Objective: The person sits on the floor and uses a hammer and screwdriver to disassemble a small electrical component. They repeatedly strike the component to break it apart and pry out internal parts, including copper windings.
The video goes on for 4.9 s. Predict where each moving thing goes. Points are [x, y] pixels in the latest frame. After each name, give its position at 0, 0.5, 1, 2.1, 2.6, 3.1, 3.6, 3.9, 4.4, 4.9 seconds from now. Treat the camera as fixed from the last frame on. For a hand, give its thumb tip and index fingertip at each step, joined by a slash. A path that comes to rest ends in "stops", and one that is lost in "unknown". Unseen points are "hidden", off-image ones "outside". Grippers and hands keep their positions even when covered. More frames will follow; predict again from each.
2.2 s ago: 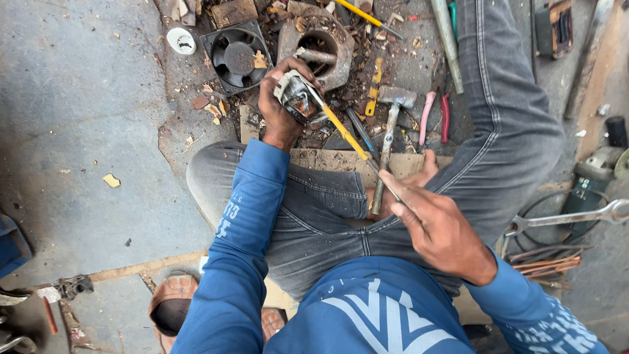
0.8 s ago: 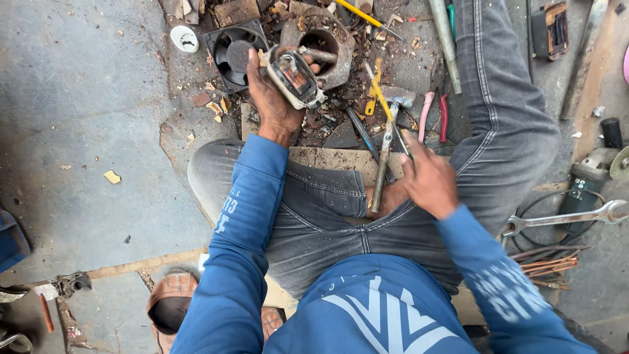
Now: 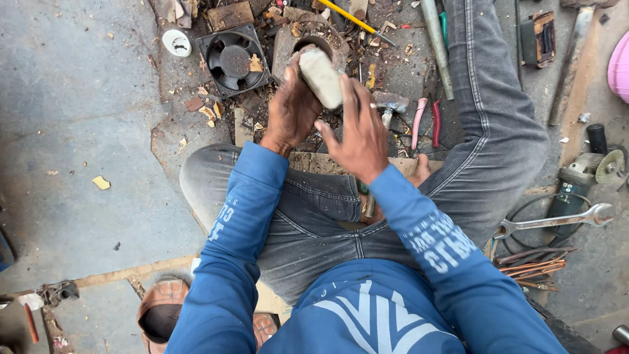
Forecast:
off-white component casing: [320, 78] [356, 69] [359, 60] [356, 48] [371, 30] [395, 20] [356, 48] [396, 31] [376, 43] [356, 53]
screwdriver with dark green handle and yellow shaft: [366, 125] [353, 125] stops
left hand: [286, 69]/[314, 48] [312, 79]/[334, 55] [279, 60]/[295, 43] [274, 60]/[287, 59] [270, 61]/[285, 61] [273, 62]/[286, 62] [270, 63]/[281, 62] [269, 61]/[280, 60] stops
right hand: [321, 125]/[349, 77] [351, 82]/[360, 60] [355, 79]/[375, 45] [356, 68]/[381, 30] [361, 54]/[388, 18] [372, 42]/[414, 11] [355, 68]/[375, 37] [374, 50]/[423, 16] [356, 46]/[388, 9] [349, 68]/[377, 28]

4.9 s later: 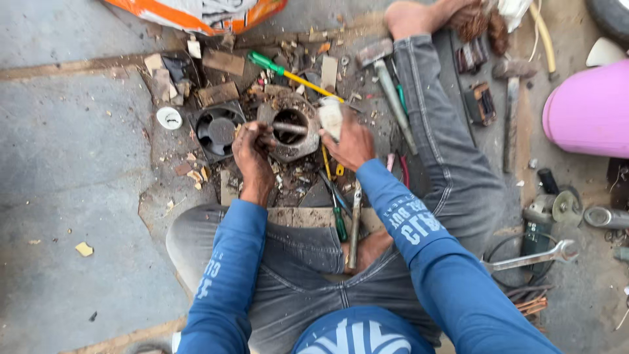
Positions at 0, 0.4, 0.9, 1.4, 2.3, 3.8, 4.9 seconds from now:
off-white component casing: [330, 118] [330, 113] [335, 128] [311, 145] [284, 138] [277, 141] [287, 150]
small transformer core with copper windings: hidden hidden [337, 135] [313, 147] [287, 135] [281, 142] [288, 164]
screwdriver with dark green handle and yellow shaft: [330, 183] [330, 183] [330, 183] [330, 183] [333, 179] [338, 215] [337, 231]
left hand: [251, 126]/[260, 127] [254, 127]/[262, 128] [311, 150]/[313, 121] [297, 148]/[311, 141] [261, 126]/[293, 117] [248, 125]/[285, 119] [266, 140]/[283, 138]
right hand: [325, 130]/[347, 98] [324, 127]/[346, 100] [359, 123]/[321, 136] [336, 133]/[297, 164] [348, 210]/[346, 198] [387, 250]/[374, 228] [365, 265]/[357, 261]

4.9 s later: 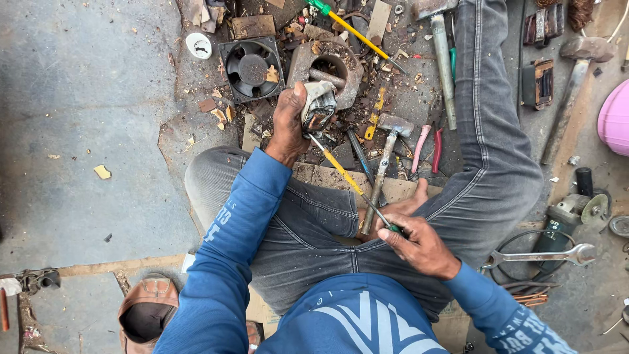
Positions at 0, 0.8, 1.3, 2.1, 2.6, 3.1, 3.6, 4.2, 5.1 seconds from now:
off-white component casing: [318, 100] [318, 111] [337, 90] [295, 90] [309, 105] [301, 113] [274, 105] [264, 97] [268, 103]
small transformer core with copper windings: [317, 116] [324, 112] [315, 101] [303, 86] [320, 101] [310, 111] [283, 96] [269, 88] [276, 92]
screwdriver with dark green handle and yellow shaft: [361, 193] [421, 170] [404, 158] [363, 183] [383, 170] [368, 187] [336, 191] [324, 189] [339, 180]
left hand: [298, 86]/[316, 87] [307, 99]/[319, 75] [335, 123]/[340, 68] [270, 69]/[302, 66] [296, 74]/[322, 66] [287, 80]/[309, 72] [244, 71]/[269, 65] [226, 72]/[259, 64] [232, 68]/[260, 60]
right hand: [380, 231]/[372, 227] [448, 225]/[445, 179] [421, 204]/[418, 168] [385, 231]/[379, 197] [421, 217]/[395, 171] [401, 231]/[392, 197] [356, 232]/[354, 207] [342, 232]/[332, 212] [369, 217]/[350, 202]

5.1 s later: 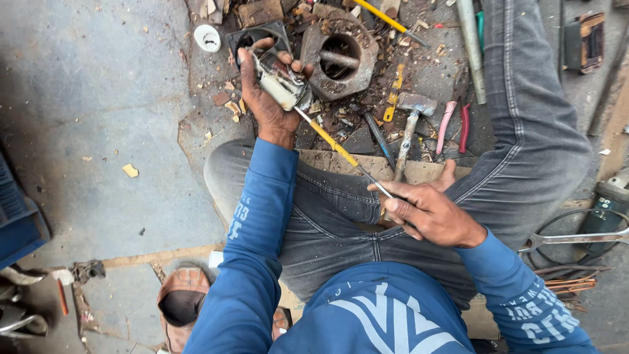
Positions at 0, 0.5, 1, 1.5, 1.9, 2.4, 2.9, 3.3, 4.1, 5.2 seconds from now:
off-white component casing: [279, 88] [285, 96] [291, 92] [305, 94] [318, 97] [302, 85] [320, 99] [319, 99] [293, 74] [306, 22]
small transformer core with copper windings: [286, 77] [290, 86] [303, 89] [313, 90] [325, 89] [310, 75] [330, 91] [328, 92] [357, 73] [343, 58]
screwdriver with dark green handle and yellow shaft: [356, 164] [343, 156] [327, 157] [347, 151] [367, 143] [421, 137] [427, 103] [415, 96] [431, 84] [399, 113]
left hand: [239, 55]/[267, 44] [246, 64]/[267, 56] [254, 67]/[289, 75] [271, 70]/[292, 69] [290, 66]/[316, 76] [270, 57]/[302, 54] [299, 56]/[322, 65] [296, 55]/[319, 60] [251, 46]/[290, 49] [306, 34]/outside
right hand: [389, 201]/[369, 186] [385, 207]/[368, 163] [363, 229]/[369, 228] [363, 216]/[375, 210] [408, 184]/[414, 194] [480, 198]/[486, 203] [344, 121]/[343, 84] [330, 121]/[336, 82] [356, 92]/[368, 67] [369, 155]/[350, 142]

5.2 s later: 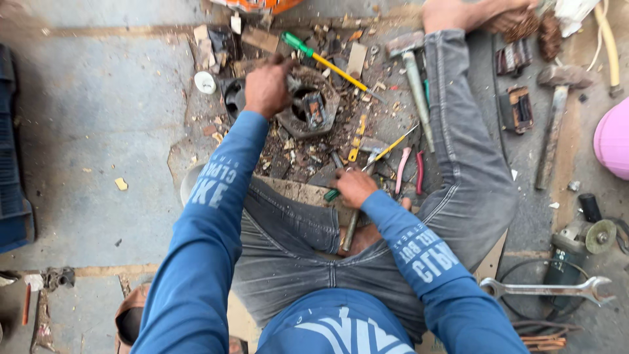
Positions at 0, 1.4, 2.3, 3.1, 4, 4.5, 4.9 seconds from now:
small transformer core with copper windings: [314, 109] [314, 109] [323, 111] [305, 98] [307, 91] [314, 91] [303, 89]
screwdriver with dark green handle and yellow shaft: [374, 161] [379, 160] [371, 154] [363, 152] [363, 153] [366, 153] [370, 150]
right hand: [346, 196]/[330, 183] [335, 191]/[323, 180] [345, 204]/[344, 185] [347, 196]/[351, 183] [348, 194]/[352, 183] [354, 193]/[357, 184] [362, 206]/[370, 186]

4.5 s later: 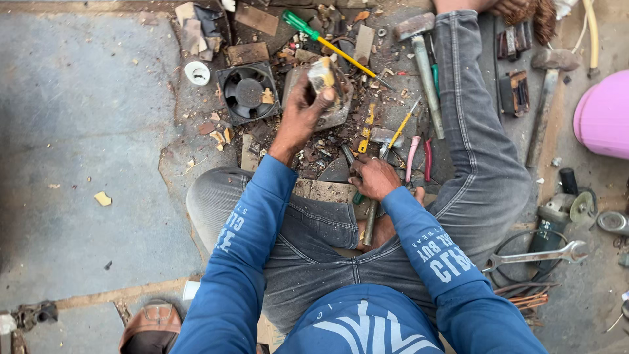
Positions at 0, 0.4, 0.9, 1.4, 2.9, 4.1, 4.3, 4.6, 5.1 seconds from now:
small transformer core with copper windings: [323, 79] [309, 78] [309, 80] [314, 81] [377, 97] [357, 119] [385, 101] [353, 124] [353, 124]
screwdriver with dark green handle and yellow shaft: [388, 147] [398, 145] [397, 146] [414, 115] [420, 93] stops
small hammer with metal handle: [379, 174] [379, 174] [380, 173] [398, 129] [392, 124] stops
left hand: [330, 93]/[319, 67] [322, 86]/[312, 67] [323, 84]/[316, 69] [326, 91]/[313, 74] [292, 70]/[296, 84] [276, 67]/[280, 81] [272, 68]/[276, 82] [270, 66]/[273, 81] [276, 69]/[280, 81]
right hand: [352, 181]/[354, 172] [363, 194]/[369, 173] [370, 178]/[386, 161] [391, 143]/[403, 128] [367, 117]/[385, 98] [353, 139]/[374, 108] [375, 123]/[401, 106] [351, 141]/[373, 113] [349, 144]/[367, 131]

